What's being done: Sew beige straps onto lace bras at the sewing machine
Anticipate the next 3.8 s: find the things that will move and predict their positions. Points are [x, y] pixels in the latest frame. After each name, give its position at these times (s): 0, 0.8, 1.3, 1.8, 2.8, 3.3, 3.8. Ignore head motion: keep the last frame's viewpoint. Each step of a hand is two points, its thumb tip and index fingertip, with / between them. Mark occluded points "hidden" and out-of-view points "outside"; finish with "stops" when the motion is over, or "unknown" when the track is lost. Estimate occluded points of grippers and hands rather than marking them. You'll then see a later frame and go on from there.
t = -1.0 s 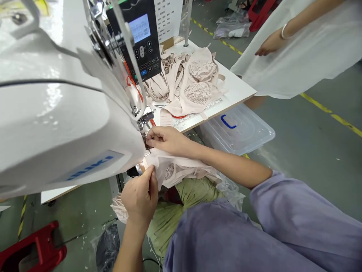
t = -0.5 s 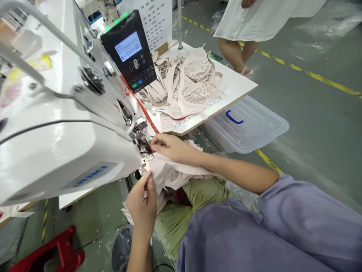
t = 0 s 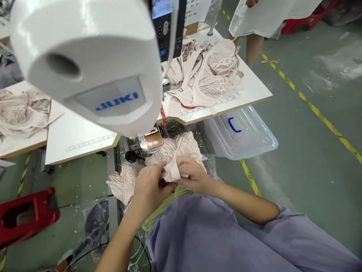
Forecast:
beige lace bra: [171, 168] [178, 184] [180, 185] [187, 187] [184, 181] [175, 185] [158, 191]
beige strap: hidden hidden hidden hidden hidden [178, 65] [185, 109]
left hand: [168, 179]/[165, 168] [167, 191]/[172, 185] unknown
right hand: [174, 178]/[171, 180] [183, 197]/[180, 197] [206, 191]/[187, 170] [206, 200]/[212, 193] [175, 69]/[178, 65] [173, 69]/[178, 71] [181, 97]/[181, 105]

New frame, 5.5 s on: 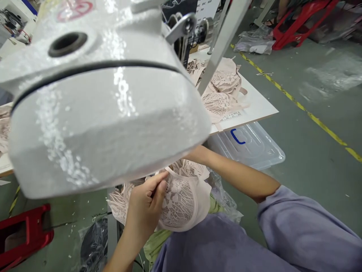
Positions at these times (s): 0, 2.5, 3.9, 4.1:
beige lace bra: [181, 201] [179, 194] [189, 184] [186, 184]
left hand: [162, 182]/[167, 173] [159, 172]/[162, 165] [169, 181]/[169, 170] [164, 182]/[159, 167]
right hand: [159, 145]/[154, 145] [162, 142]/[162, 142] [163, 140]/[162, 140] [164, 140]/[163, 140]

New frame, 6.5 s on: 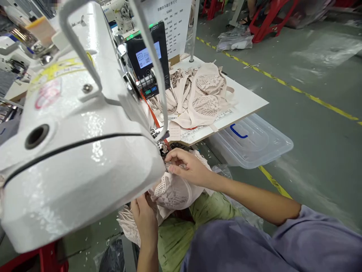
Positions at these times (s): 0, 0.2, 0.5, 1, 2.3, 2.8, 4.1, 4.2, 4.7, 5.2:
beige lace bra: [175, 190] [173, 191] [174, 194] [215, 233] [202, 230] [211, 228] outside outside [195, 244] [179, 230]
beige strap: hidden hidden hidden [181, 181] hidden [191, 207] [296, 252] [273, 246] [197, 227] [191, 221]
left hand: [139, 189]/[144, 181] [138, 189]/[144, 184] [135, 190]/[141, 184] [166, 203]/[178, 200] unknown
right hand: [168, 167]/[167, 162] [169, 172]/[167, 164] [169, 179]/[167, 167] [189, 210]/[184, 206] [199, 226]/[194, 216] [200, 208]/[200, 206] [297, 235]/[295, 233] [284, 231]/[277, 234] [201, 231]/[197, 230] [195, 223]/[199, 231]

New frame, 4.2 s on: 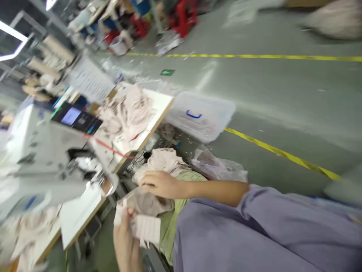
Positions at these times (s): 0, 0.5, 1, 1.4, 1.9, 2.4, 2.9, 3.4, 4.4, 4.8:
beige lace bra: [144, 210] [119, 216] [117, 214] [116, 208] [115, 207] [115, 207] [98, 211] [106, 198] [107, 195] [111, 191]
beige strap: [133, 198] [120, 207] [123, 205] [122, 204] [121, 200] [125, 199] [104, 196] hidden hidden hidden
left hand: [131, 204]/[134, 209] [118, 210]/[122, 203] [121, 209]/[125, 210] [119, 207]/[123, 203] [118, 207]/[123, 204] [117, 203]/[120, 207] [86, 239]/[101, 209] [117, 205]/[101, 196] [113, 200]/[106, 190] [111, 201]/[107, 190]
right hand: [143, 188]/[142, 191] [120, 207]/[120, 208] [123, 205]/[125, 209] [126, 202]/[126, 204] [126, 200]/[123, 201] [120, 202]/[125, 202] [99, 206]/[102, 206] [99, 192]/[100, 192] [101, 185]/[100, 188] [103, 180]/[101, 177]

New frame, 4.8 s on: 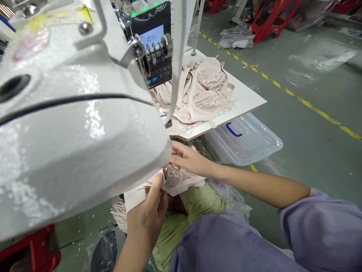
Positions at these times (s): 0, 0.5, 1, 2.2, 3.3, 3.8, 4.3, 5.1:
beige lace bra: [170, 180] [175, 180] [177, 178] [168, 196] [174, 214] [182, 195] [181, 193] [172, 201]
beige strap: hidden hidden hidden [168, 158] [170, 206] [169, 197] [172, 194] [165, 203]
red and yellow scissors: [189, 123] [189, 123] [189, 123] [189, 123] [189, 123] [189, 123] [189, 123] [184, 118]
left hand: [160, 192]/[159, 174] [162, 186]/[152, 168] [163, 187]/[152, 168] [190, 204]/[167, 189] [170, 210]/[176, 220] [172, 200]/[172, 211] [172, 195]/[174, 209] [166, 199]/[170, 210]

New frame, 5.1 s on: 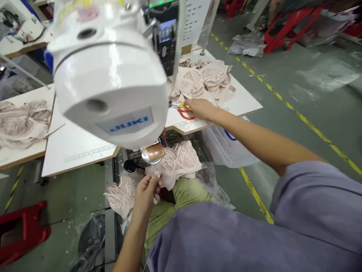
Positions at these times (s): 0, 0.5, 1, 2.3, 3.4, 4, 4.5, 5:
beige lace bra: [163, 178] [159, 181] [158, 186] [157, 185] [161, 173] [163, 162] [165, 160] [168, 160]
beige strap: [157, 178] [154, 180] [151, 184] [152, 188] [161, 143] [161, 151] [158, 156] [160, 156]
red and yellow scissors: [184, 111] [186, 185] [183, 188] [180, 127] [180, 104] [180, 104] hidden hidden
left hand: [158, 175]/[160, 185] [154, 177]/[158, 186] [152, 182]/[155, 189] [154, 183]/[159, 184] unknown
right hand: [189, 112]/[187, 107] [193, 195]/[186, 183] [187, 191]/[182, 183] [180, 140]/[176, 131] [160, 154]/[163, 156] [154, 133]/[153, 133] [153, 130]/[150, 132] unknown

